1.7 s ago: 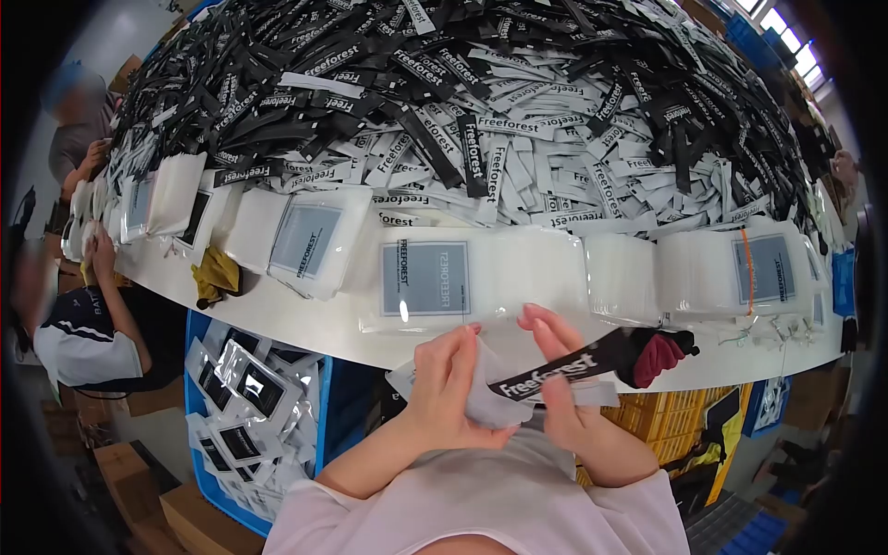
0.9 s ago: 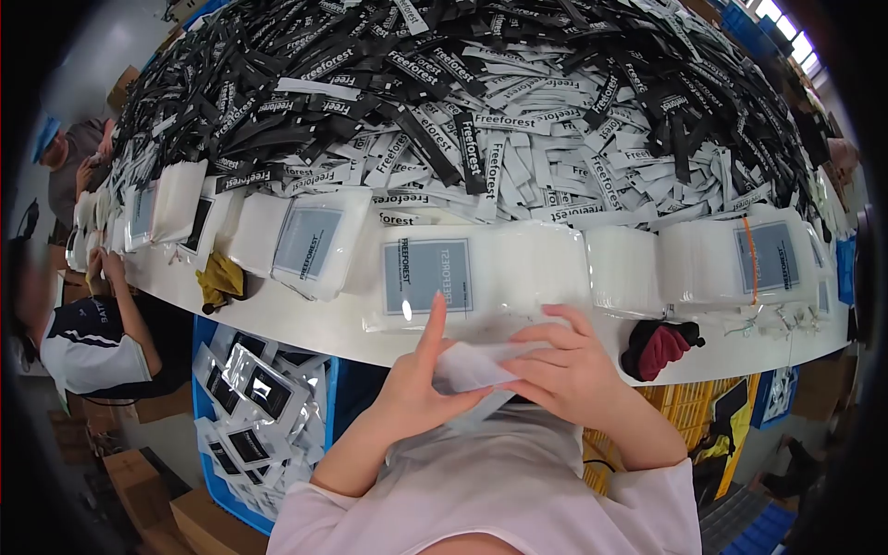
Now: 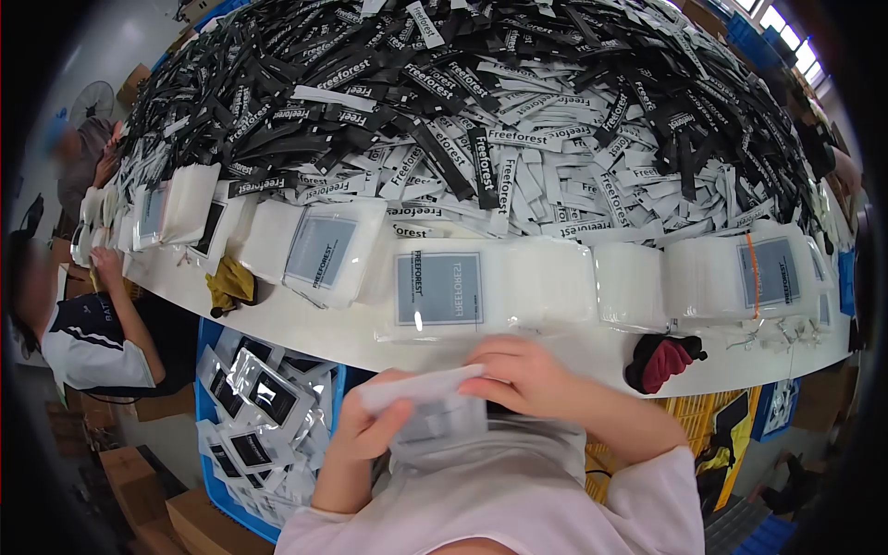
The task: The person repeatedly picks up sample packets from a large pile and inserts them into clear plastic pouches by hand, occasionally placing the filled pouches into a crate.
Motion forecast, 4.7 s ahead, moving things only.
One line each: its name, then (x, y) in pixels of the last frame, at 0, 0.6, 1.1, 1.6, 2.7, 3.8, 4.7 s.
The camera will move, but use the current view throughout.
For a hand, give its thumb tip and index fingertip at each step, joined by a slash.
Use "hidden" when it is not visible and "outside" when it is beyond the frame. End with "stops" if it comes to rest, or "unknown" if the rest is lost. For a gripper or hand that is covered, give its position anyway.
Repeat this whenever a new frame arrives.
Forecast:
clear plastic pouch with gray label: (433, 407) (282, 392) (282, 392) (282, 392) (282, 392) (282, 392) hidden
clear plastic pouch with gray label: (479, 287) (479, 287) (484, 289) (473, 330) (440, 384) (490, 389) (262, 425)
black and white sample packets: hidden (533, 139) (626, 391) (621, 353) (612, 350) hidden hidden
left hand: (406, 398)/(420, 390) (379, 397)/(371, 362) (486, 333)/(495, 304) (506, 376)/(514, 364) (481, 404)/(459, 327) (491, 398)/(472, 329) (330, 432)/(311, 395)
right hand: (469, 388)/(469, 377) (520, 154)/(530, 142) (608, 376)/(612, 370) (585, 353)/(585, 357) (619, 345)/(596, 344) (519, 357)/(526, 335) (439, 157)/(456, 146)

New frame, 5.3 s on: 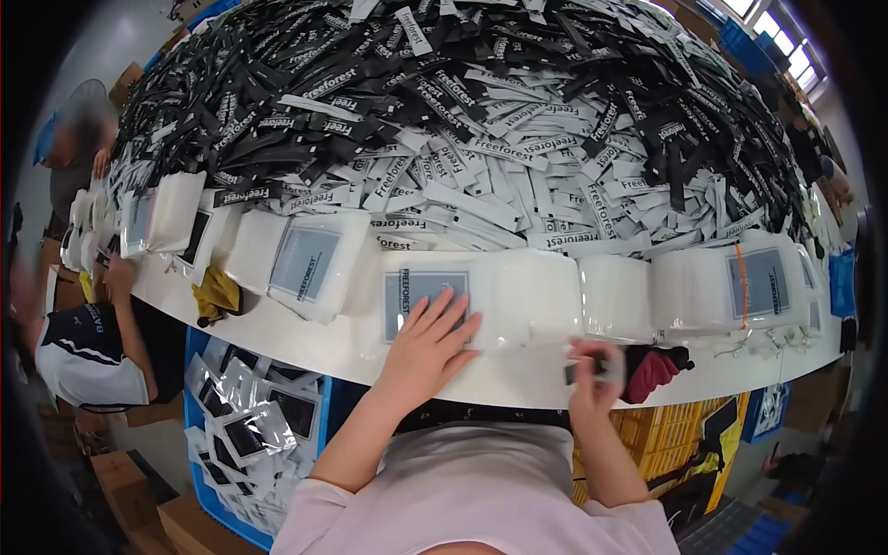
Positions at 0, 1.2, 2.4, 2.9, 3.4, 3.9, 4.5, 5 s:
clear plastic pouch with gray label: (469, 305) (428, 391) (433, 407) (431, 398) (438, 404) (446, 410) (384, 419) (238, 424)
black and white sample packets: (590, 370) (528, 401) (542, 373) (556, 393) (491, 392) hidden hidden hidden
left hand: (470, 349)/(475, 312) (496, 413)/(500, 353) (485, 430)/(460, 359) (479, 411)/(442, 346) (486, 422)/(442, 335) (472, 418)/(424, 318) (372, 412)/(377, 405) (290, 429)/(267, 405)
right hand: (582, 355)/(585, 354) (490, 407)/(497, 395) (549, 359)/(511, 340) (553, 388)/(521, 366) (494, 394)/(511, 333) (480, 414)/(477, 397) (420, 419)/(417, 398) (431, 120)/(442, 115)

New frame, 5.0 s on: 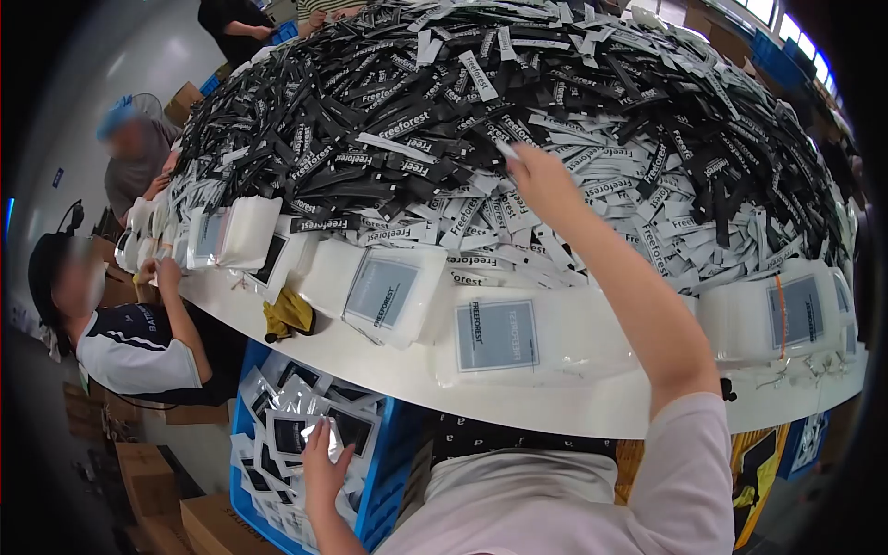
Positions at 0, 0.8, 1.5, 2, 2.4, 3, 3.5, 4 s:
clear plastic pouch with gray label: (534, 333) (532, 335) (502, 403) (525, 438) (534, 425) (502, 418) (522, 429) (325, 404)
black and white sample packets: (505, 148) (628, 408) (574, 417) (572, 426) (585, 414) hidden hidden hidden
left hand: (348, 445)/(328, 420) (531, 380)/(539, 352) (556, 433)/(558, 373) (536, 456)/(554, 400) (558, 429)/(528, 357) (559, 443)/(551, 371) (514, 424)/(520, 407) (330, 432)/(323, 407)
right hand: (502, 166)/(511, 160) (610, 403)/(610, 401) (545, 417)/(554, 403) (543, 445)/(552, 424) (601, 412)/(567, 390) (548, 441)/(551, 426) (546, 420)/(542, 410) (542, 254)/(535, 242)

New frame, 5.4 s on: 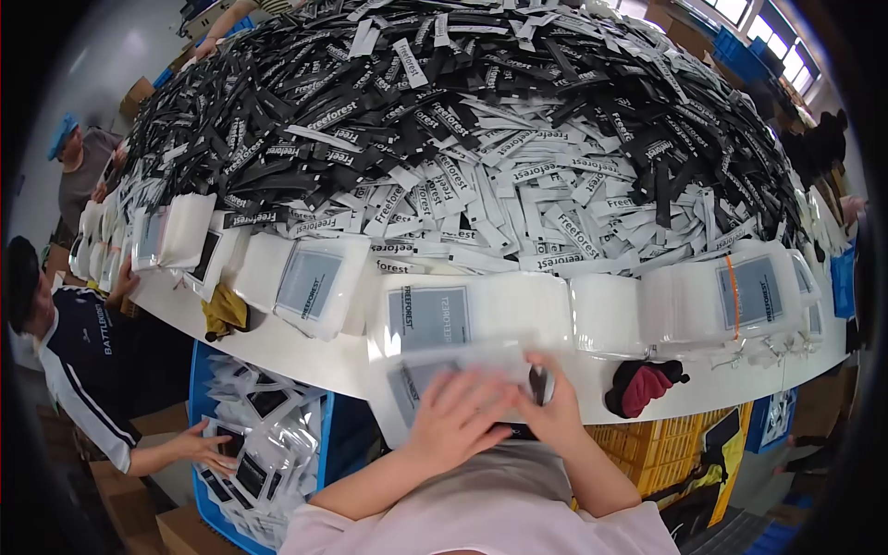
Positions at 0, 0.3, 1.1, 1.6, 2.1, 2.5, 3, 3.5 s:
clear plastic pouch with gray label: (451, 382) (467, 448) (443, 415) (455, 427) (450, 422) (453, 421) (442, 421) (450, 414)
black and white sample packets: (538, 383) (505, 432) (519, 398) (535, 388) (510, 386) (513, 394) (491, 401) hidden
left hand: (495, 420)/(504, 391) (482, 448)/(490, 397) (490, 444)/(442, 362) (497, 449)/(470, 373) (499, 450)/(448, 367) (498, 453)/(442, 360) (487, 449)/(442, 359) (460, 428)/(425, 341)
right hand: (505, 388)/(517, 361) (478, 433)/(487, 418) (501, 408)/(465, 379) (526, 393)/(484, 355) (494, 399)/(459, 369) (483, 411)/(457, 368) (500, 428)/(504, 383) (492, 414)/(485, 398)

